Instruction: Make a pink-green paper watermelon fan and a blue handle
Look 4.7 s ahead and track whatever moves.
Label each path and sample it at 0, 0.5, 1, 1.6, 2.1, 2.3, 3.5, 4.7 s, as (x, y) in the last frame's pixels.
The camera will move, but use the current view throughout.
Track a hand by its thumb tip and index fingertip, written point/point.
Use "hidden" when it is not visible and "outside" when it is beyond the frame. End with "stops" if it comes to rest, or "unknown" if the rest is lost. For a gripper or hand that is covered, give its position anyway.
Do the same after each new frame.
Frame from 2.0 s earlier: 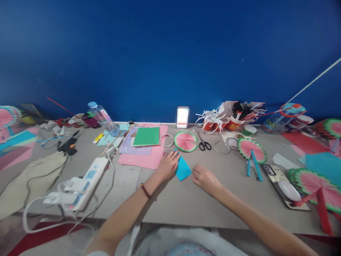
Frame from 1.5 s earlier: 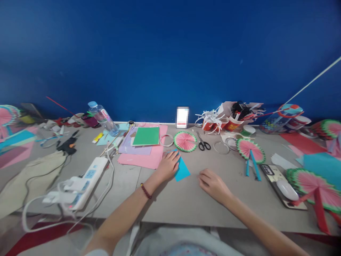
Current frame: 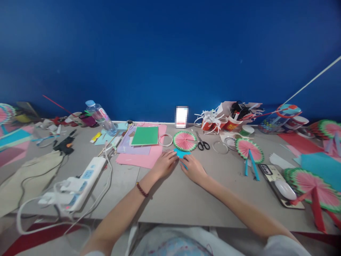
blue paper piece: (182, 155) (180, 153) (178, 153) (184, 156) (187, 158) (187, 158) (189, 160) (186, 169)
left hand: (175, 161)/(180, 158) (174, 161)/(180, 157) (174, 161)/(179, 157) (174, 161)/(179, 158) (173, 161)/(179, 157) (173, 161)/(179, 157) (173, 161)/(180, 157) (181, 169)/(182, 164)
right hand: (182, 164)/(180, 161) (179, 160)/(180, 161) (180, 159)/(179, 162) (184, 165)/(184, 169) (188, 169)/(188, 174) (188, 169)/(188, 174) (193, 176)/(192, 181) (192, 180)/(189, 167)

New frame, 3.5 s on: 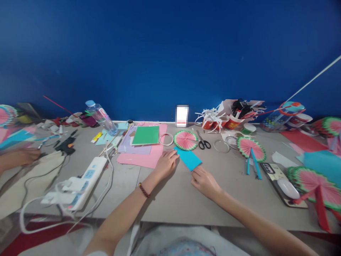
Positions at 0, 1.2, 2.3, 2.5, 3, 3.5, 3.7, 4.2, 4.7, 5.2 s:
blue paper piece: (189, 159) (187, 168) (180, 168) stops
left hand: (174, 160)/(180, 156) (182, 168)/(183, 164) (177, 161)/(178, 152) (176, 161)/(179, 152) (177, 160)/(179, 152) (177, 160)/(178, 152) (176, 161)/(179, 152) (179, 163)/(175, 150) (181, 167)/(180, 153) (181, 162)/(173, 147)
right hand: (194, 175)/(193, 180) (192, 179)/(190, 166) (179, 155)/(180, 158) (180, 156)/(180, 160) (184, 164)/(185, 168) (188, 173)/(188, 178) (189, 177)/(190, 183) (189, 167)/(189, 165) (192, 160)/(192, 164) (195, 158)/(193, 157)

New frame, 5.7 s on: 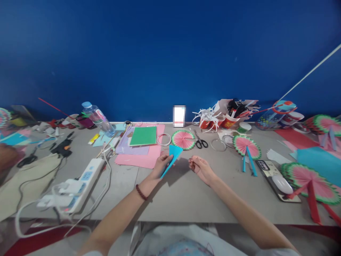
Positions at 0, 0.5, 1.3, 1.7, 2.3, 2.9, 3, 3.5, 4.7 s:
blue paper piece: (173, 157) (175, 163) (176, 168) (181, 167) (185, 172) (183, 174) (182, 174) (182, 174) (180, 170)
left hand: (173, 156)/(173, 159) (174, 156)/(175, 158) (179, 163)/(179, 160) (172, 156)/(172, 159) (179, 166)/(182, 160) (179, 166)/(183, 157) (179, 166)/(183, 156) (179, 166)/(183, 156) (175, 164)/(177, 156)
right hand: (192, 158)/(192, 160) (193, 160)/(194, 162) (194, 160)/(187, 161) (193, 158)/(194, 152) (193, 162)/(188, 156) (186, 169)/(181, 158) (186, 169)/(182, 158) (186, 169)/(182, 158) (182, 167)/(180, 156)

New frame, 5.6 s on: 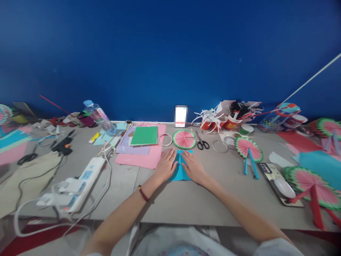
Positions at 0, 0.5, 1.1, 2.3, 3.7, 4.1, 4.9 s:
blue paper piece: (180, 166) (181, 166) (181, 166) (186, 164) (190, 163) (193, 158) (190, 156)
left hand: (177, 161)/(177, 151) (179, 165)/(179, 154) (179, 165)/(179, 154) (179, 165)/(178, 154) (180, 167)/(179, 156) (181, 170)/(179, 155) (162, 149)/(165, 147)
right hand: (182, 163)/(181, 154) (182, 164)/(181, 154) (182, 164)/(181, 154) (183, 165)/(183, 155) (187, 163)/(186, 153) (185, 168)/(177, 161) (177, 166)/(173, 158)

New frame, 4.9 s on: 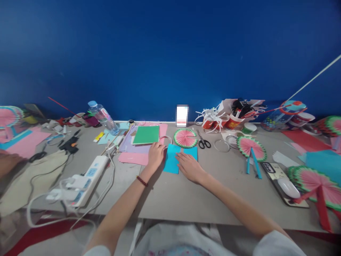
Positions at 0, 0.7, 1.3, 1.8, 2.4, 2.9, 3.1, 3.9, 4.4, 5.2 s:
blue paper piece: (191, 155) (188, 156) (184, 170) (183, 161) (181, 155) (183, 158) (182, 160) (174, 180) (173, 172) (171, 175)
blue paper piece: (172, 159) (170, 158) (167, 151) stops
left hand: (163, 148)/(166, 146) (170, 154)/(171, 146) (170, 151)/(170, 144) (179, 164)/(178, 160) (175, 156)/(173, 152) (173, 157)/(173, 156) (172, 158)/(174, 154) (182, 174)/(187, 172) (183, 169)/(183, 161) (181, 162)/(180, 164)
right hand: (178, 165)/(174, 157) (176, 171)/(175, 155) (186, 179)/(181, 174) (192, 149)/(186, 153) (191, 155)/(190, 153) (195, 156)/(191, 155) (194, 159)/(190, 157) (189, 174)/(180, 171) (186, 160)/(184, 162) (181, 167)/(182, 168)

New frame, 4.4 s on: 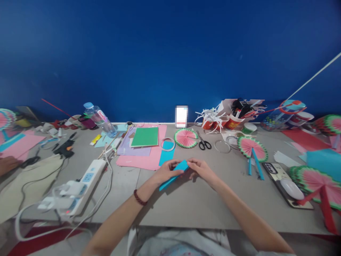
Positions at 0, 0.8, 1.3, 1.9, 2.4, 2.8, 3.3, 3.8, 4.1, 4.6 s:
blue paper piece: (174, 176) (172, 179) (173, 178) (173, 179) (173, 179) (173, 179) (173, 181) (174, 181) (173, 182) (170, 185)
left hand: (184, 172)/(184, 163) (182, 165)/(181, 167) (181, 165)/(179, 166) (181, 165)/(181, 165) (181, 166)/(180, 167) (181, 166)/(180, 167) (182, 168)/(180, 168) (182, 168)/(180, 169) (182, 167)/(181, 170) (180, 165)/(178, 171)
right hand: (186, 163)/(185, 165) (182, 170)/(182, 171) (184, 168)/(184, 164) (185, 167)/(183, 164) (185, 167)/(183, 165) (185, 167)/(184, 165) (185, 167)/(184, 166) (188, 163)/(187, 171) (184, 167)/(186, 173) (183, 170)/(184, 177)

